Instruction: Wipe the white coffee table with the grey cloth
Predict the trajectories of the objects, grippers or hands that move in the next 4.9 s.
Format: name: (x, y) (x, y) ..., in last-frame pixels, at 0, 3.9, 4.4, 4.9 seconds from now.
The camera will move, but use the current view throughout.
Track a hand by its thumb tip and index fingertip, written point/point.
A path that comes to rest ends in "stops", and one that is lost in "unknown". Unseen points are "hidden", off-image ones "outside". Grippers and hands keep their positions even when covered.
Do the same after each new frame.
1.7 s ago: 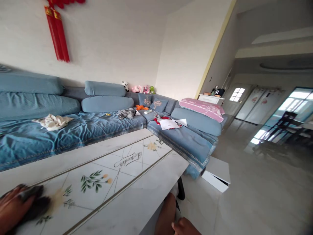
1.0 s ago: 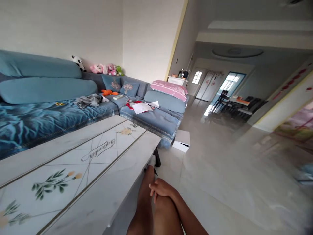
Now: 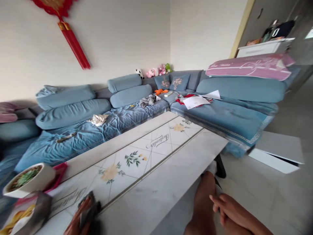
dark grey cloth: hidden (164, 194) (170, 176) (176, 161)
right hand: (208, 192)/(215, 210) (215, 196)/(221, 210) (214, 197)/(222, 206) (213, 192)/(218, 210)

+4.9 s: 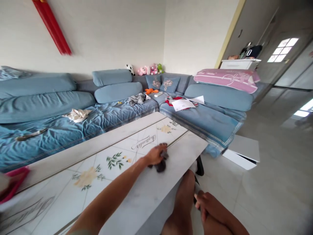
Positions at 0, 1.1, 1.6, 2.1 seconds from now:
dark grey cloth: (161, 163) (157, 142) (63, 232) (151, 157)
left hand: (159, 155)/(164, 149) (155, 139)/(157, 135) outside/(72, 211) (148, 152)/(150, 146)

